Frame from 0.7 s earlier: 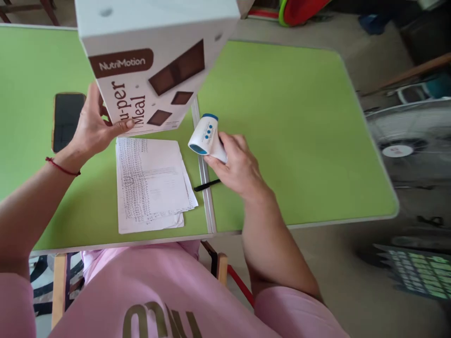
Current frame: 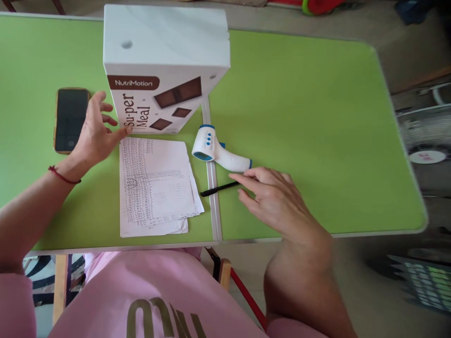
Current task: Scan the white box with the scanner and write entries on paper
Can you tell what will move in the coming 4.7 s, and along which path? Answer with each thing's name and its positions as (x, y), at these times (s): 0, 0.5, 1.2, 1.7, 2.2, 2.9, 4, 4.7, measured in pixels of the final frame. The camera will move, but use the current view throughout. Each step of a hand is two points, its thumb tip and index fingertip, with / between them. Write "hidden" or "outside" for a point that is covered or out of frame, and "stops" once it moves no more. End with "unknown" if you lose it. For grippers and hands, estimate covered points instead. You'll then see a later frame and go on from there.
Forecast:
black pen: (222, 188) (311, 188) (188, 163) (184, 164) (186, 164) stops
left hand: (135, 133)/(115, 105) (151, 195)/(152, 172) stops
right hand: (240, 185)/(228, 178) (242, 177)/(247, 176) (159, 156)/(161, 159) (155, 157)/(160, 161) (157, 157)/(160, 161) (158, 156)/(161, 161) stops

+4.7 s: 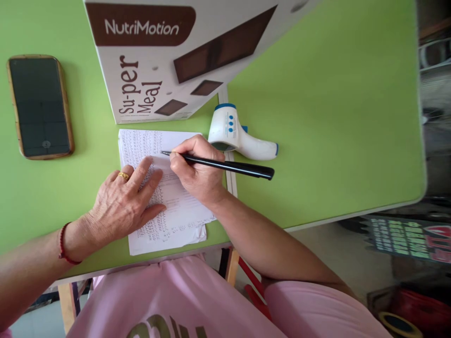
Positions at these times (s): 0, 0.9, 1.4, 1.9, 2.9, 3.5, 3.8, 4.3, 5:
white NutriMotion Super Meal box: (192, 49) (192, 49) (192, 49) (176, 16) (179, 36) (180, 29) (182, 30) (185, 24) outside
white and blue handheld scanner: (239, 137) (239, 137) (239, 137) (228, 132) (197, 164) (196, 161) (197, 162) (195, 162) (243, 123)
black pen: (218, 163) (187, 211) (163, 206) (158, 192) stops
left hand: (158, 200)/(156, 173) (156, 198)/(154, 176) (129, 136)/(87, 94) (147, 117)/(117, 67) (145, 126)/(125, 92) (147, 126)/(133, 93) (145, 130)/(133, 93) (149, 131)/(137, 94) (141, 117)/(110, 64)
right hand: (172, 153)/(176, 159) (191, 161)/(176, 166) (191, 175)/(184, 175) (231, 153)/(232, 130) (173, 180)/(175, 183) (174, 176)/(170, 176) (174, 175)/(169, 175) (170, 179)/(168, 169) (222, 152)/(226, 137)

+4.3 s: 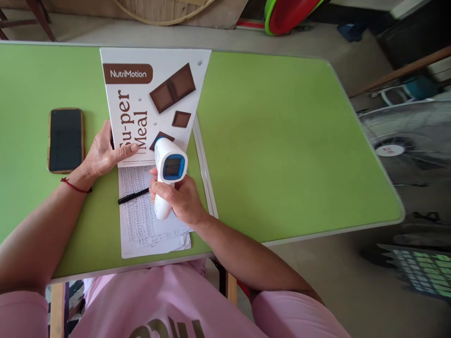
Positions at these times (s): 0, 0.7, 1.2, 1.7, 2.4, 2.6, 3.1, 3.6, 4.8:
white NutriMotion Super Meal box: (153, 102) (144, 89) (148, 94) (160, 99) stops
white and blue handheld scanner: (168, 173) (205, 150) (203, 157) (210, 160) stops
black pen: (139, 194) (139, 194) (139, 194) (145, 193) (185, 182) (177, 175) stops
left hand: (139, 153)/(134, 130) (135, 144)/(118, 113) (134, 144)/(124, 121) (124, 157)/(118, 127) (151, 212)/(146, 191) stops
right hand: (152, 185)/(153, 180) (195, 169)/(199, 159) (201, 170)/(205, 161) (164, 186)/(158, 177) (161, 175)/(161, 175) (155, 174)/(159, 176) (152, 174)/(157, 178) (153, 174)/(158, 178) (155, 173)/(160, 178)

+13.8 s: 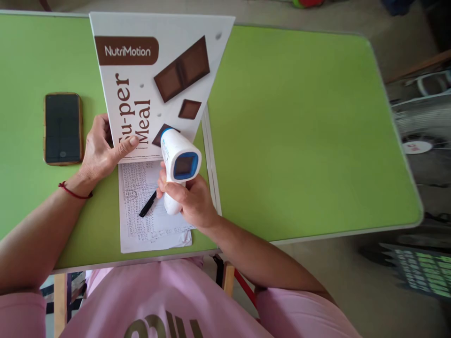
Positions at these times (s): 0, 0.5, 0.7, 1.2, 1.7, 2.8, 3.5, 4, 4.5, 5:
white NutriMotion Super Meal box: (158, 83) (160, 80) (160, 80) (165, 81) (144, 71) (158, 87) stops
white and blue handheld scanner: (178, 167) (178, 167) (178, 168) (174, 174) (190, 169) (202, 157) stops
black pen: (151, 201) (151, 201) (151, 201) (151, 201) (151, 201) (151, 201) (220, 186) (209, 177) (203, 174) (194, 179)
left hand: (140, 144)/(121, 120) (145, 152)/(130, 123) (145, 156)/(130, 123) (143, 158)/(125, 118) (135, 144)/(113, 106) (123, 152)/(108, 142) (156, 213)/(157, 203) (151, 210)/(148, 185) (157, 210)/(152, 189) (153, 209)/(151, 189)
right hand: (162, 186)/(162, 173) (162, 185)/(160, 183) (162, 185)/(161, 185) (153, 192)/(158, 180) (169, 188)/(176, 177) (183, 172)/(176, 165) (178, 173)/(180, 173) (167, 172)/(169, 173) (163, 173)/(165, 172) (158, 173)/(162, 178)

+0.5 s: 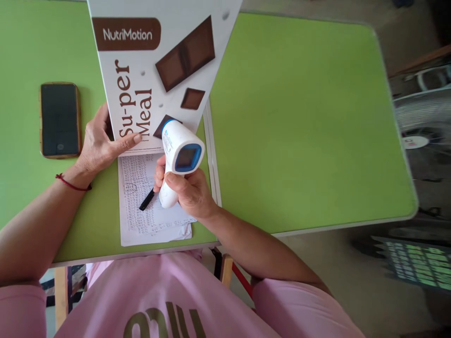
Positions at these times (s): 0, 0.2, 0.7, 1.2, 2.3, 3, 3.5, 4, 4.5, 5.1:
white NutriMotion Super Meal box: (159, 70) (159, 70) (165, 71) (143, 59) (159, 73) stops
white and blue handheld scanner: (179, 158) (179, 158) (175, 164) (192, 160) (203, 148) stops
black pen: (149, 196) (149, 196) (149, 196) (149, 196) (149, 196) (222, 176) (210, 168) (204, 166) (194, 171) (192, 172)
left hand: (144, 143)/(129, 114) (145, 147)/(129, 113) (143, 150)/(123, 109) (134, 134)/(111, 95) (122, 144)/(107, 133) (156, 206)/(157, 195) (151, 204)/(148, 178) (157, 203)/(151, 182) (153, 203)/(150, 183) (151, 204)/(150, 184)
right hand: (162, 177)/(160, 175) (163, 177)/(161, 177) (154, 184)/(158, 172) (170, 179)/(176, 169) (184, 164)/(177, 157) (179, 164)/(181, 164) (167, 164)/(169, 165) (163, 165)/(165, 165) (158, 166)/(162, 171) (157, 166)/(161, 171)

